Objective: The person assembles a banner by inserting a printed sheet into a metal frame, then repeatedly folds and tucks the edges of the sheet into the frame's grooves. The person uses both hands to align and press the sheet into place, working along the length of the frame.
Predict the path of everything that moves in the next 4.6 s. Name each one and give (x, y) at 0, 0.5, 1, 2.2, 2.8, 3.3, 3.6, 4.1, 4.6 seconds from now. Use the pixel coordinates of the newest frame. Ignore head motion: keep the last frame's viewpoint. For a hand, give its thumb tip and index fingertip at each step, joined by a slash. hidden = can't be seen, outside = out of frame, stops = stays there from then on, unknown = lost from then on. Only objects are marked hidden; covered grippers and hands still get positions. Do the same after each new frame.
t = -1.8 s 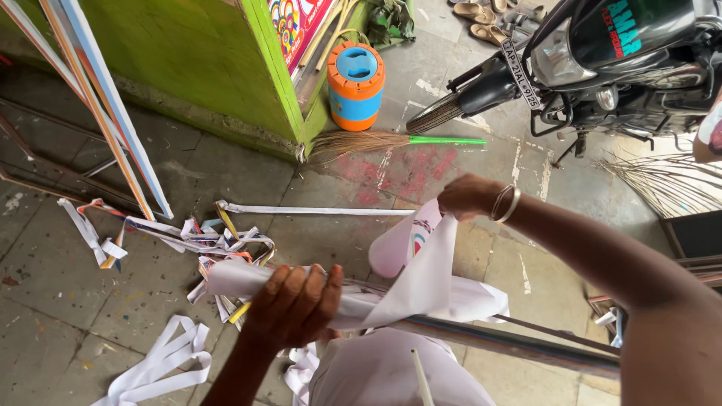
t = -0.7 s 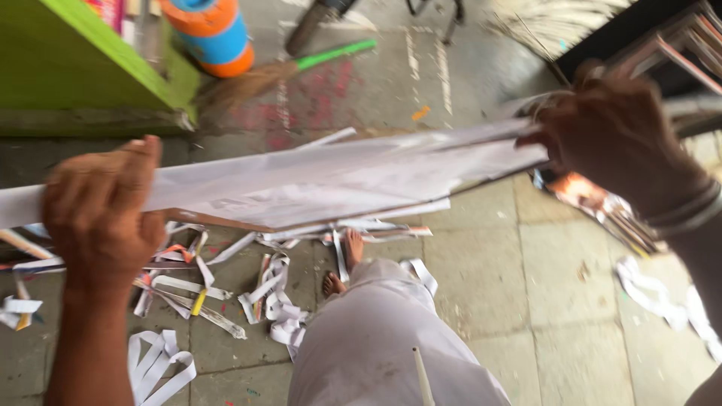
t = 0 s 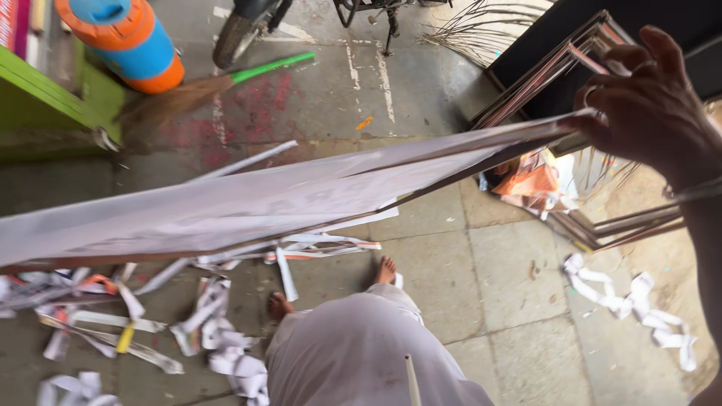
white printed banner sheet: (282, 201) (352, 198) (393, 156) (325, 175) (328, 178) (336, 180) (335, 175) stops
rectangular metal frame: (316, 197) (381, 203) (355, 188) (330, 176) (328, 181) (336, 182) (335, 175) stops
small white glue bottle: (414, 387) (414, 387) (414, 387) (414, 387) (588, 146) (567, 119) (632, 110) (557, 277) (436, 316)
left hand: (101, 252)/(85, 202) (294, 216)/(260, 162) (366, 131)/(315, 74) (419, 127)/(414, 128) (437, 138)/(436, 133) (440, 141)/(441, 133) (439, 137)/(436, 131) (430, 135)/(421, 135) (441, 131)/(435, 128)
right hand: (573, 124)/(597, 119) (550, 172)/(560, 151) (537, 130)/(554, 147) (543, 167)/(533, 161) (546, 172)/(554, 154) (520, 145)/(531, 123) (574, 136)/(591, 123) (544, 229)/(518, 225) (485, 145)/(504, 115)

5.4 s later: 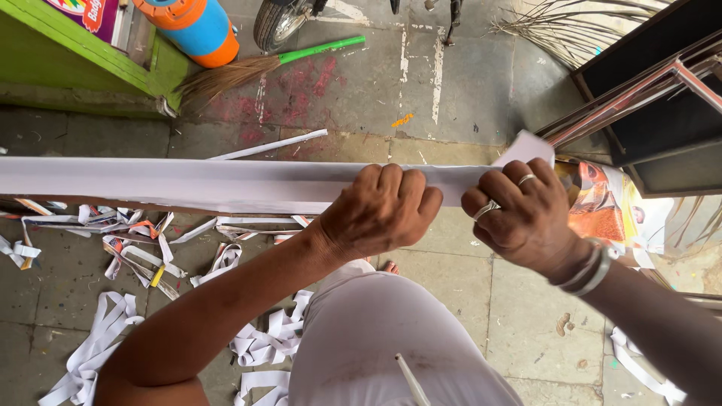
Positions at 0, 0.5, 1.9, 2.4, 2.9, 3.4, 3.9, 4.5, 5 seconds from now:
white printed banner sheet: (271, 186) (259, 175) (228, 184) (260, 171) (271, 156) (265, 145) (274, 146) (276, 178) (240, 204)
rectangular metal frame: (271, 192) (259, 180) (228, 189) (267, 174) (279, 159) (274, 148) (278, 151) (284, 182) (247, 206)
left hand: (413, 180)/(394, 204) (428, 143)/(435, 116) (507, 172)/(501, 151) (541, 167)/(534, 121) (546, 137)/(536, 97) (512, 96)/(509, 55) (335, 89)/(300, 33) (212, 155)/(154, 101) (167, 172)/(159, 150)
right hand: (480, 198)/(478, 199) (484, 171)/(476, 159) (539, 126)/(522, 126) (565, 77)/(560, 96) (582, 28)/(572, 57) outside/(538, 26) (480, 56)/(488, 29) (631, 41)/(582, 45) (636, 84)/(617, 77)

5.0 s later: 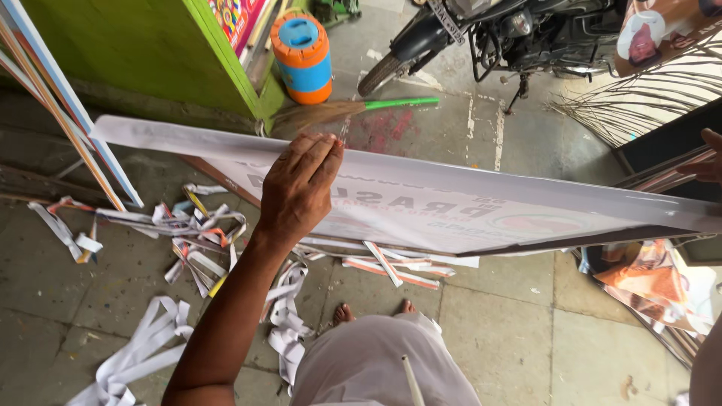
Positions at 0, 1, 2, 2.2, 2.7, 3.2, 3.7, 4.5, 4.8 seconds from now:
white printed banner sheet: (389, 201) (388, 203) (383, 201) (387, 195) (387, 194) (397, 195) (379, 193) (362, 184) (384, 193)
rectangular metal frame: (395, 203) (399, 175) (407, 169) (418, 166) (404, 191) (403, 196) (389, 195) (372, 186) (390, 194)
small white glue bottle: (414, 387) (454, 386) (569, 184) (635, 193) (593, 107) (499, 92) (518, 99) (549, 110) (545, 110)
left hand: (328, 165)/(338, 142) (371, 151)/(367, 153) (381, 138)/(370, 144) (384, 144)/(366, 143) (386, 146)/(376, 157) (401, 143)/(404, 141) (439, 144)/(444, 122) (448, 155)/(459, 120) (381, 158)/(382, 115)
right hand: (706, 152)/(679, 150) (451, 327)/(431, 308) (542, 179)/(564, 174) (613, 188)/(635, 182) (584, 124)/(592, 106) (482, 105)/(513, 88) (490, 111)/(518, 103) (533, 124)/(552, 101) (551, 125)/(582, 111)

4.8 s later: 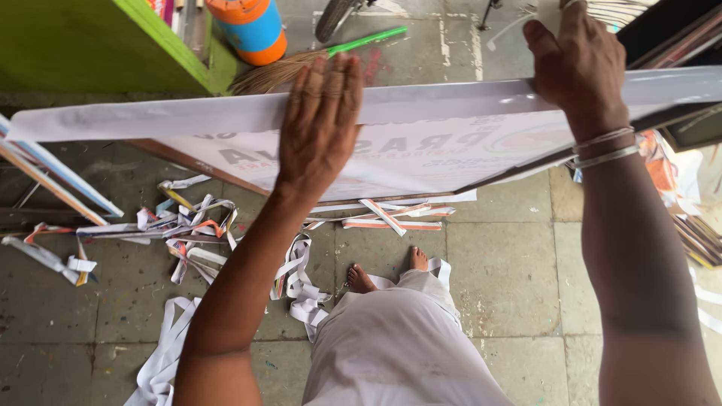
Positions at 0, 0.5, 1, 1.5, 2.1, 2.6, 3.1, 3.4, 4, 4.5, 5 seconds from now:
white printed banner sheet: (372, 147) (353, 148) (366, 147) (394, 128) (415, 145) (539, 171) (443, 145) (414, 163) (362, 179) (330, 177) (320, 180)
rectangular metal frame: (378, 147) (364, 148) (372, 146) (398, 131) (419, 149) (547, 182) (426, 102) (410, 152) (361, 167) (329, 175) (323, 187)
small white glue bottle: (528, 17) (520, 18) (513, 20) hidden hidden hidden hidden hidden hidden (434, 190) (371, 177)
left hand: (361, 109)/(353, 61) (447, 118)/(431, 64) (486, 115)/(485, 63) (238, 194)/(206, 194) (338, 211)/(284, 193) (416, 215)/(393, 188) (380, 119)/(355, 89) (355, 160)/(357, 139) (314, 163)/(314, 154) (285, 155)/(282, 159) (295, 166)/(289, 176)
right hand: (536, 31)/(566, 8) (514, 24)/(535, 22) (491, 35)/(519, 10) (586, 34)/(577, 44) (539, 43)/(567, 22) unknown

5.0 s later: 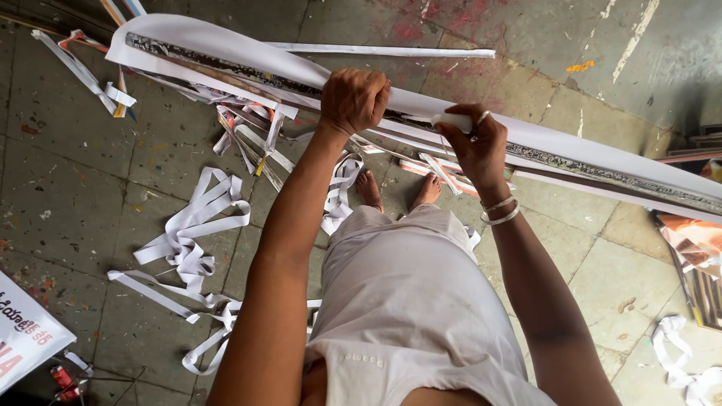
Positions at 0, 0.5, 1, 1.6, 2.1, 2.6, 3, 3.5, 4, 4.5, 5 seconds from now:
white printed banner sheet: (406, 111) (415, 118) (414, 112) (417, 119) (430, 120) (425, 124) (424, 128) (427, 147) (406, 152) (401, 148) (397, 133)
rectangular metal frame: (406, 120) (414, 125) (411, 124) (415, 127) (430, 122) (424, 129) (423, 132) (427, 149) (406, 152) (401, 148) (397, 133)
small white glue bottle: (453, 123) (510, 148) (591, 190) (473, 386) (450, 314) (434, 266) (424, 238) stops
left hand: (387, 83)/(375, 90) (374, 82)/(363, 90) (363, 78)/(346, 86) (373, 122)/(377, 99) (380, 103)/(378, 95) (377, 111)/(370, 111) (394, 98)/(372, 105) (450, 126)/(422, 111) (442, 135)/(428, 130) (421, 127)/(413, 112) (420, 112)/(416, 105)
right hand: (439, 125)/(449, 113) (491, 145)/(502, 139) (590, 184)/(594, 183) outside/(455, 352) (488, 137)/(505, 127) (492, 142)/(490, 143) (484, 149)/(484, 149) (475, 167)/(477, 166) (441, 173)/(462, 178) (439, 111)/(446, 118) (431, 104)/(437, 110)

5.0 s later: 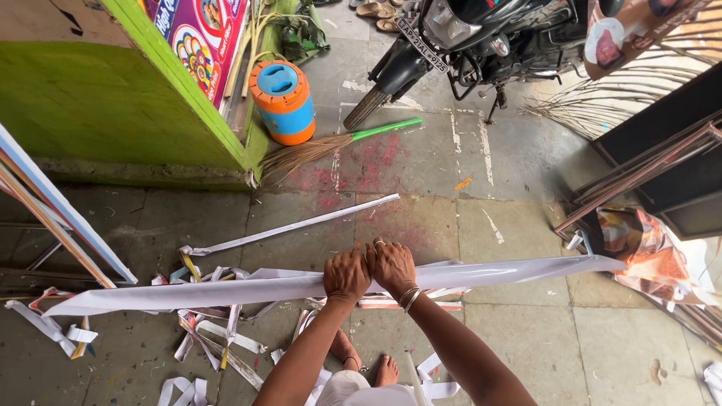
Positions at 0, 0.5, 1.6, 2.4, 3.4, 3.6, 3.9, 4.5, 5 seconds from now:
white printed banner sheet: (350, 282) (352, 275) (353, 265) (366, 269) (380, 274) (377, 270) (382, 259) (379, 255) (354, 258)
rectangular metal frame: (350, 282) (352, 275) (354, 271) (367, 275) (382, 277) (379, 275) (383, 262) (381, 258) (356, 264)
small white glue bottle: (417, 386) (417, 386) (417, 386) (417, 386) (417, 386) outside (329, 273) (301, 252) (411, 251)
left hand: (363, 258)/(358, 254) (383, 251)/(371, 252) (385, 260)/(385, 226) (330, 281)/(318, 231) (189, 286)/(191, 272) (199, 276)/(199, 270) (212, 264)/(211, 264) (216, 261)/(213, 266) (197, 269)/(195, 270)
right hand: (368, 249)/(375, 251) (388, 241)/(386, 230) (389, 220)/(398, 230) (391, 213)/(402, 220) (299, 341)/(283, 360) outside (274, 294)/(271, 284) (247, 268)/(246, 255) (358, 262)/(357, 252)

